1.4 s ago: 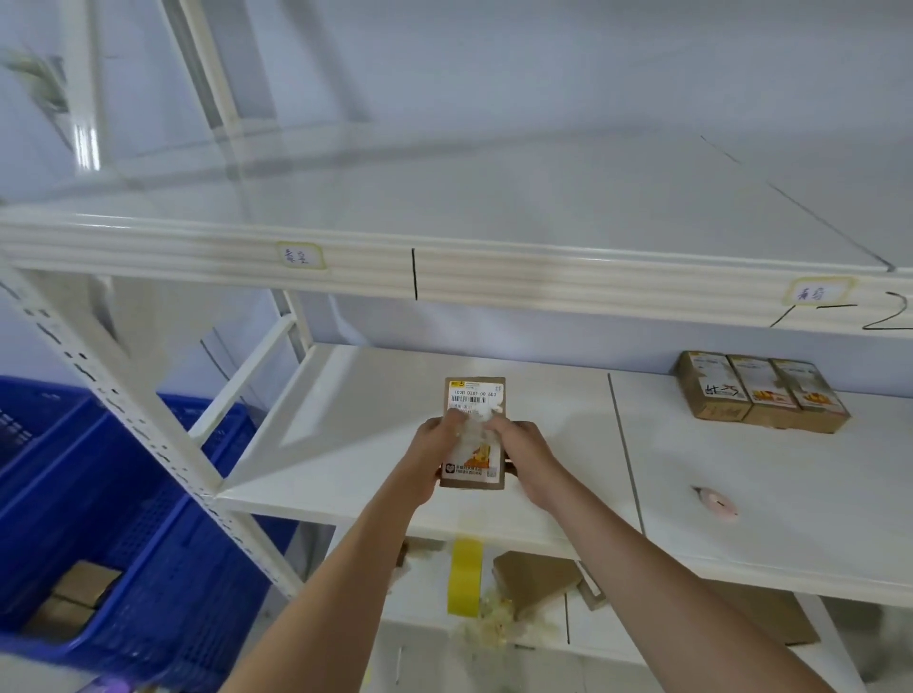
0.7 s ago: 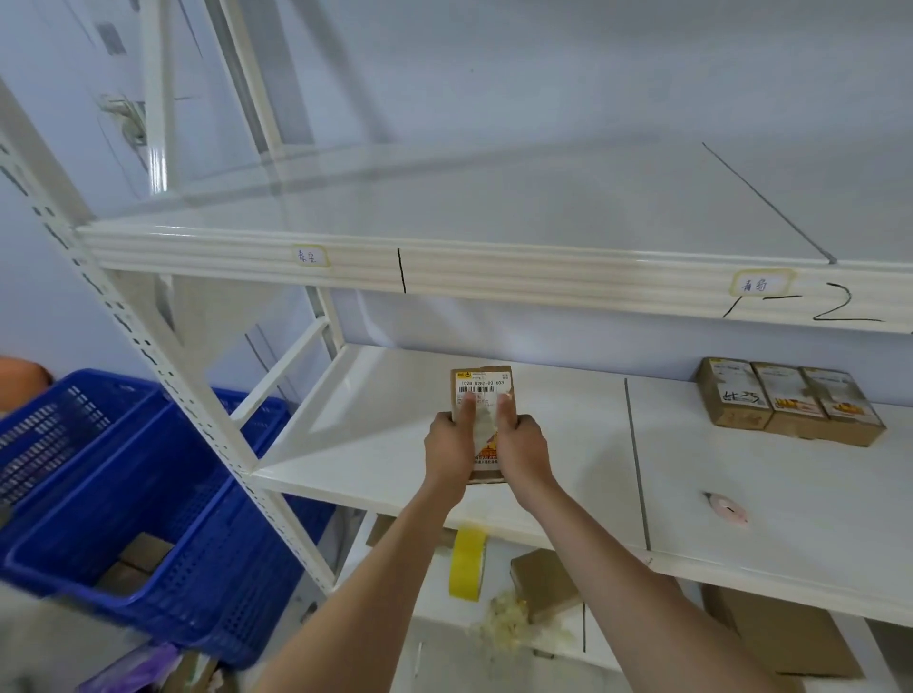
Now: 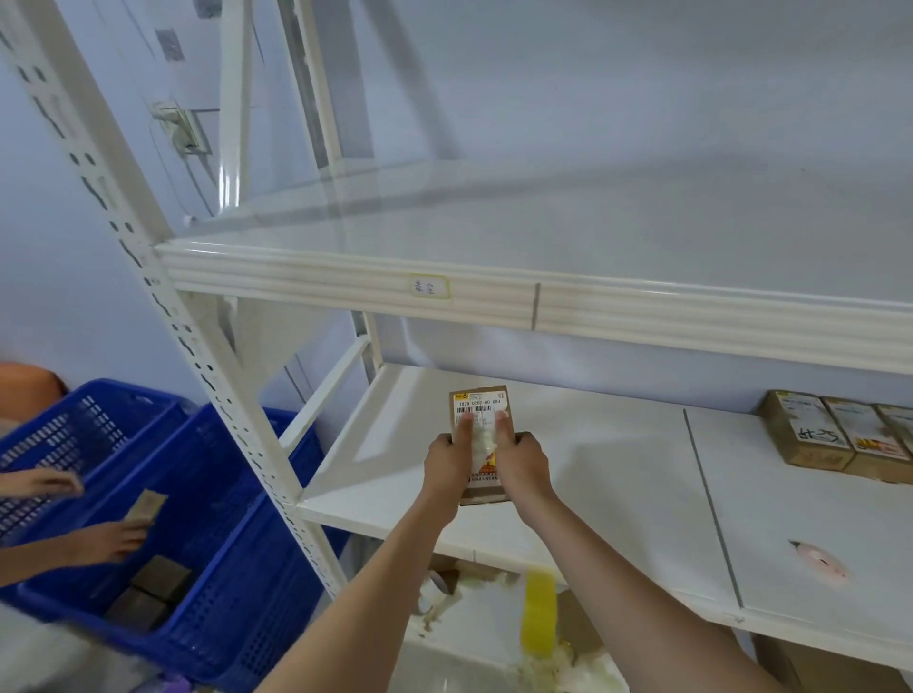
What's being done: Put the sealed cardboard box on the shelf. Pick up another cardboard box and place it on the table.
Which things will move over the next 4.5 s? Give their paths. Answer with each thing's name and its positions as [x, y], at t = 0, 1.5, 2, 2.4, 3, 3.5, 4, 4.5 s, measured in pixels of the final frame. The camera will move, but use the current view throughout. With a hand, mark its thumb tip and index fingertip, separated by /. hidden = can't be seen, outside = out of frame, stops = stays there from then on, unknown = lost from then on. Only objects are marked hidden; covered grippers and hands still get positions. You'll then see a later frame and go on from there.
cardboard box with shipping label: [482, 444] [390, 435] [394, 421] [395, 401] [393, 368] [387, 372] stops
left hand: [466, 410]/[477, 440] [371, 425]/[366, 409] [368, 428]/[376, 420] [368, 426]/[370, 397] [375, 400]/[370, 369] [398, 403]/[394, 373] [540, 466]/[545, 435] [757, 558]/[743, 522]
right hand: [502, 409]/[495, 445] [370, 431]/[403, 419] [390, 442]/[396, 427] [390, 425]/[400, 409] [390, 407]/[399, 368] [405, 409]/[425, 367] [580, 485]/[615, 444] [824, 596]/[861, 559]

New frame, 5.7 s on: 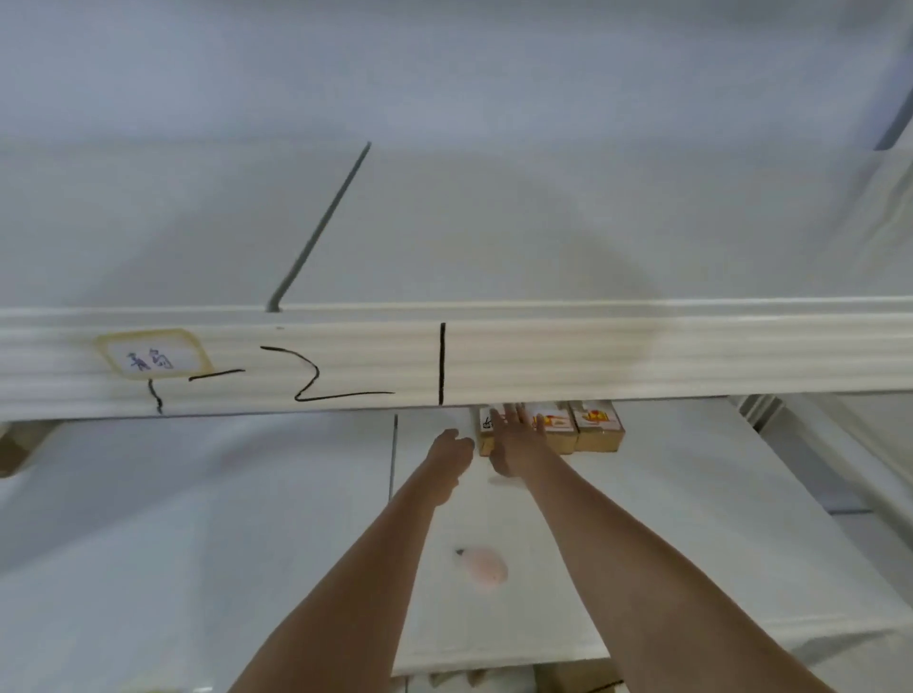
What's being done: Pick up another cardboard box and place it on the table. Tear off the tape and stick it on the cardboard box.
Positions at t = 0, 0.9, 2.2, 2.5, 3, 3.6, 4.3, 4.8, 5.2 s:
cardboard box with white patch: [498, 429] [425, 461] [334, 561] [328, 556] stops
small pink box cutter: [484, 564] [484, 564] [484, 564] [484, 564] [438, 532] [377, 487] [199, 617] [199, 628] [194, 631]
left hand: [463, 443]/[456, 432] [383, 481]/[385, 486] [285, 580]/[302, 549] [282, 573]/[290, 555] [182, 581]/[193, 584] outside outside outside outside
right hand: [501, 447]/[497, 406] [414, 455]/[450, 430] [331, 554]/[358, 543] [334, 545]/[361, 549] [465, 579]/[476, 552] [358, 493]/[372, 493] [172, 623]/[175, 635] [158, 635]/[170, 650] [155, 636]/[168, 650]

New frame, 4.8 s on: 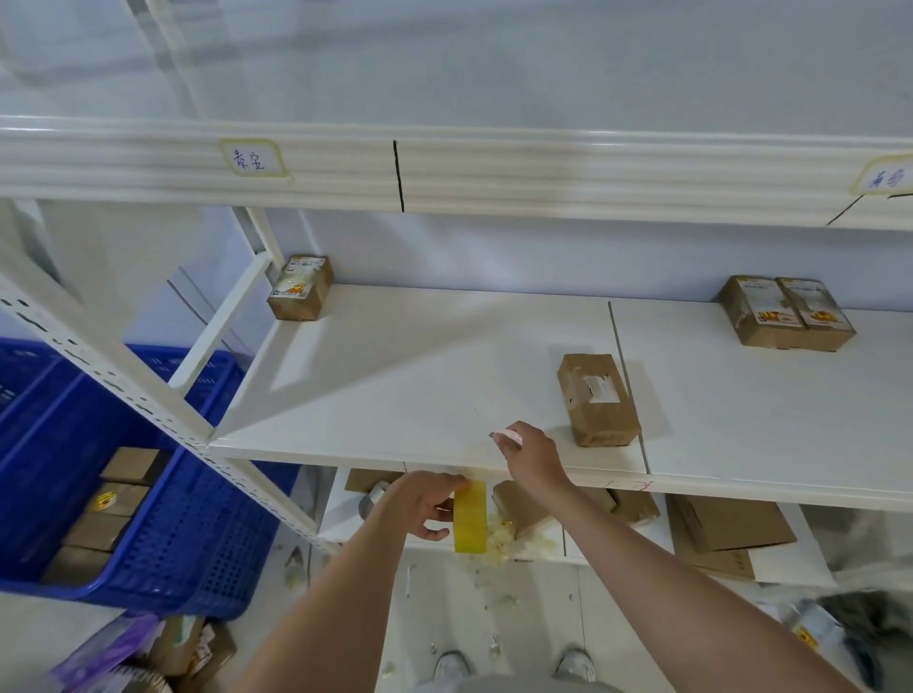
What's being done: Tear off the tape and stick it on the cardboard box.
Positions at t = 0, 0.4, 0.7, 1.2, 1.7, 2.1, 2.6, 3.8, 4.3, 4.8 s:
yellow tape roll: [469, 517] [469, 519] [472, 530] [489, 532] [465, 555] [471, 551] [463, 562] [456, 589] [455, 586] [453, 605]
small pink box cutter: [509, 436] [506, 437] [504, 438] [513, 438] [504, 434] [498, 439] [500, 439] [488, 453] [486, 459] [483, 464]
left hand: [470, 482]/[463, 498] [470, 482]/[459, 498] [470, 491]/[464, 512] [496, 491]/[469, 497] [485, 515]/[464, 521] [493, 512]/[480, 520] [486, 528]/[467, 530] [485, 548]/[455, 581] [483, 563]/[471, 557] [492, 572]/[460, 581]
right hand: [497, 433]/[500, 445] [496, 433]/[498, 444] [492, 434]/[495, 446] [503, 433]/[503, 445] [496, 434]/[490, 442] [489, 437]/[484, 446] [495, 442]/[488, 450] [474, 453]/[476, 461] [478, 463]/[474, 471] [473, 466]/[470, 473]

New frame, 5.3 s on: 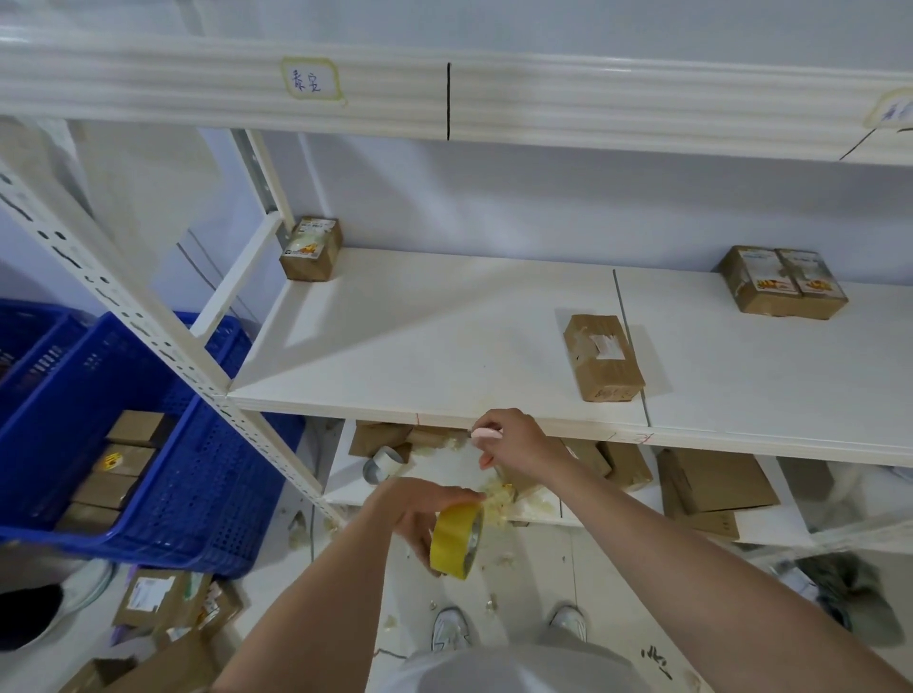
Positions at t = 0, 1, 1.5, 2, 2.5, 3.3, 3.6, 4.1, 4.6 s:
yellow tape roll: [456, 539] [464, 537] [466, 539] [464, 540] [462, 541] [458, 540] [447, 570] [463, 523] [497, 473]
small pink box cutter: [485, 434] [478, 460] [476, 468] [475, 468] [471, 471] [474, 472] [497, 472] [508, 434] [536, 406]
left hand: [495, 503]/[465, 527] [482, 500]/[473, 539] [476, 498]/[475, 540] [478, 497]/[467, 532] [478, 499]/[461, 533] [476, 499]/[458, 539] [478, 535]/[450, 556] [477, 485]/[475, 506] [507, 432]/[507, 453]
right hand: [482, 437]/[476, 439] [479, 464]/[472, 466] [475, 468]/[471, 471] [471, 465]/[468, 470] [473, 470]/[480, 489] [475, 468]/[490, 482] [504, 470]/[509, 487] [505, 454]/[503, 453] [527, 421]/[526, 410]

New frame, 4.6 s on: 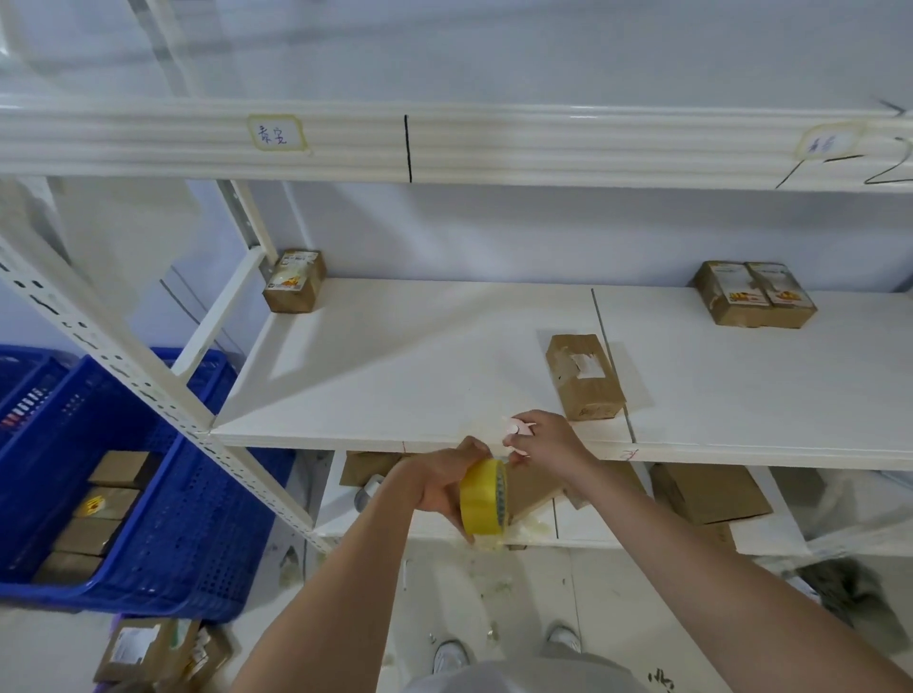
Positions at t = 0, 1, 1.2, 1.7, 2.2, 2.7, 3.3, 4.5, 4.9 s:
yellow tape roll: [485, 497] [706, 360] [717, 359] [686, 362] [579, 356] [440, 407] [384, 480] [384, 480] [390, 475]
small pink box cutter: [521, 427] [746, 395] [752, 398] [745, 399] stops
left hand: [493, 455]/[494, 476] [682, 330]/[689, 339] [688, 331]/[698, 338] [663, 331]/[663, 341] [570, 318]/[566, 333] [455, 383]/[448, 388] [407, 445]/[388, 478] [400, 429]/[373, 481] [398, 430]/[377, 467]
right hand: [512, 443]/[511, 432] [741, 395]/[747, 400] [744, 396]/[755, 405] [706, 332]/[708, 348] [577, 320]/[576, 324] [458, 373]/[455, 373] [415, 428]/[400, 430] [431, 409]/[433, 406] [490, 450]/[488, 455]

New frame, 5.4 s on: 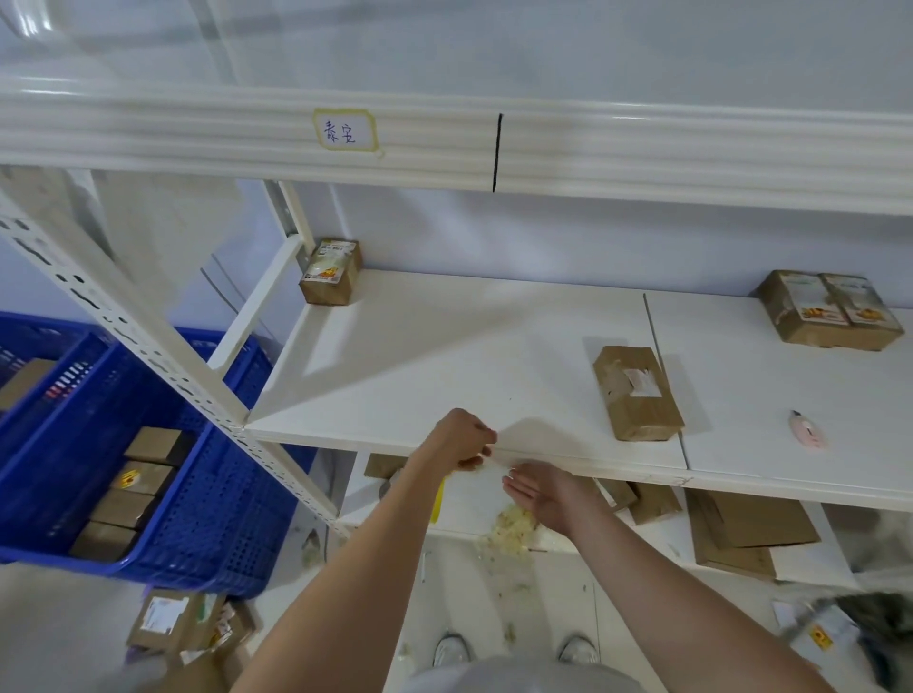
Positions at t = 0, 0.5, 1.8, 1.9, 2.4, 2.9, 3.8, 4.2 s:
left hand: [490, 438]/[490, 450] [481, 445]/[493, 422] [504, 484]/[501, 460] [502, 477]/[503, 465] [498, 487]/[506, 482] [525, 493]/[517, 494] [488, 445]/[482, 477] [478, 427]/[480, 442]
right hand: [521, 475]/[517, 471] [504, 475]/[498, 466] [555, 510]/[546, 513] [552, 505]/[543, 510] [514, 483]/[514, 486] [515, 482]/[515, 488] [524, 471]/[515, 475] [548, 466]/[535, 469]

